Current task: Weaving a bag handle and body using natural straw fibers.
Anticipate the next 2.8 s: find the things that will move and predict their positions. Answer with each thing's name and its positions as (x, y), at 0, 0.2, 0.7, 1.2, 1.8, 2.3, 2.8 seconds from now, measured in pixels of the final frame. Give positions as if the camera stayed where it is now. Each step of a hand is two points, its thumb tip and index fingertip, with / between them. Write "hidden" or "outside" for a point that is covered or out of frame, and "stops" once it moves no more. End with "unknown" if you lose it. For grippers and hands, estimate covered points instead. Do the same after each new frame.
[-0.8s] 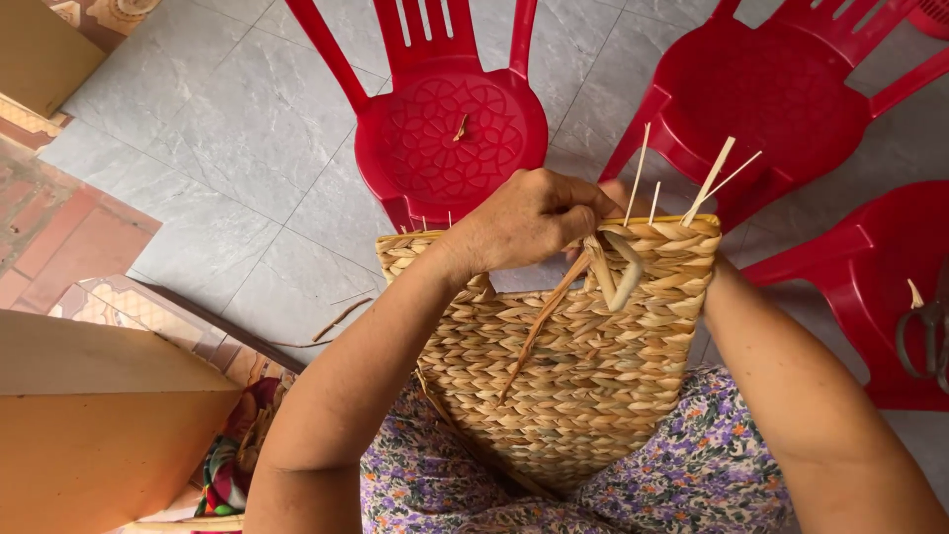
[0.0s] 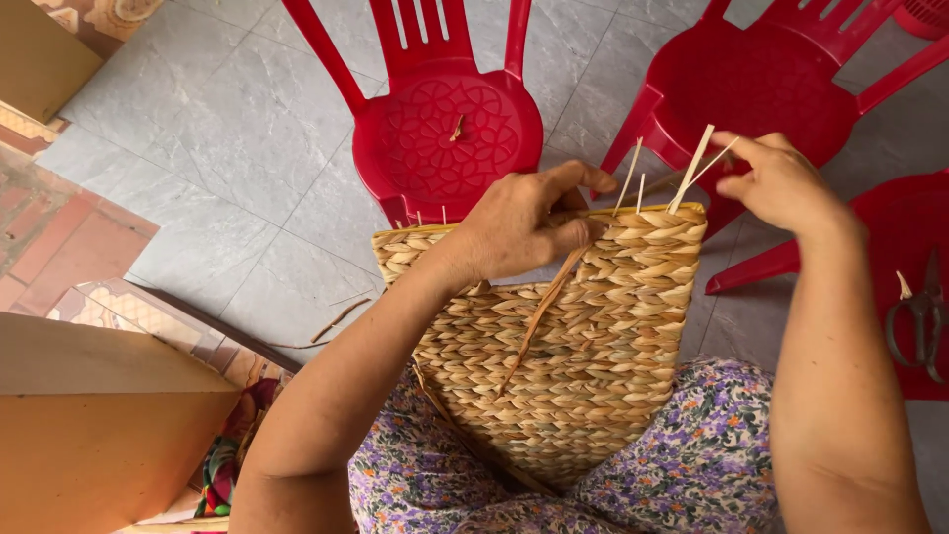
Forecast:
orange-brown straw strand: (540, 311) (540, 311) (544, 246) (561, 271) (544, 263) (545, 264) hidden
pale thick straw strand: (660, 185) (660, 155) hidden hidden hidden hidden hidden
left hand: (596, 234)/(600, 199) (610, 266)/(583, 212) (530, 263)/(524, 248) (535, 307)/(535, 289) (504, 295)/(499, 286) (520, 294)/(512, 277) (575, 310)/(570, 291)
right hand: (730, 166)/(719, 133) (685, 164)/(662, 142) (570, 202)/(548, 204) (596, 214)/(562, 210) (623, 200)/(590, 197) (600, 203)/(571, 198) (671, 207)/(674, 188)

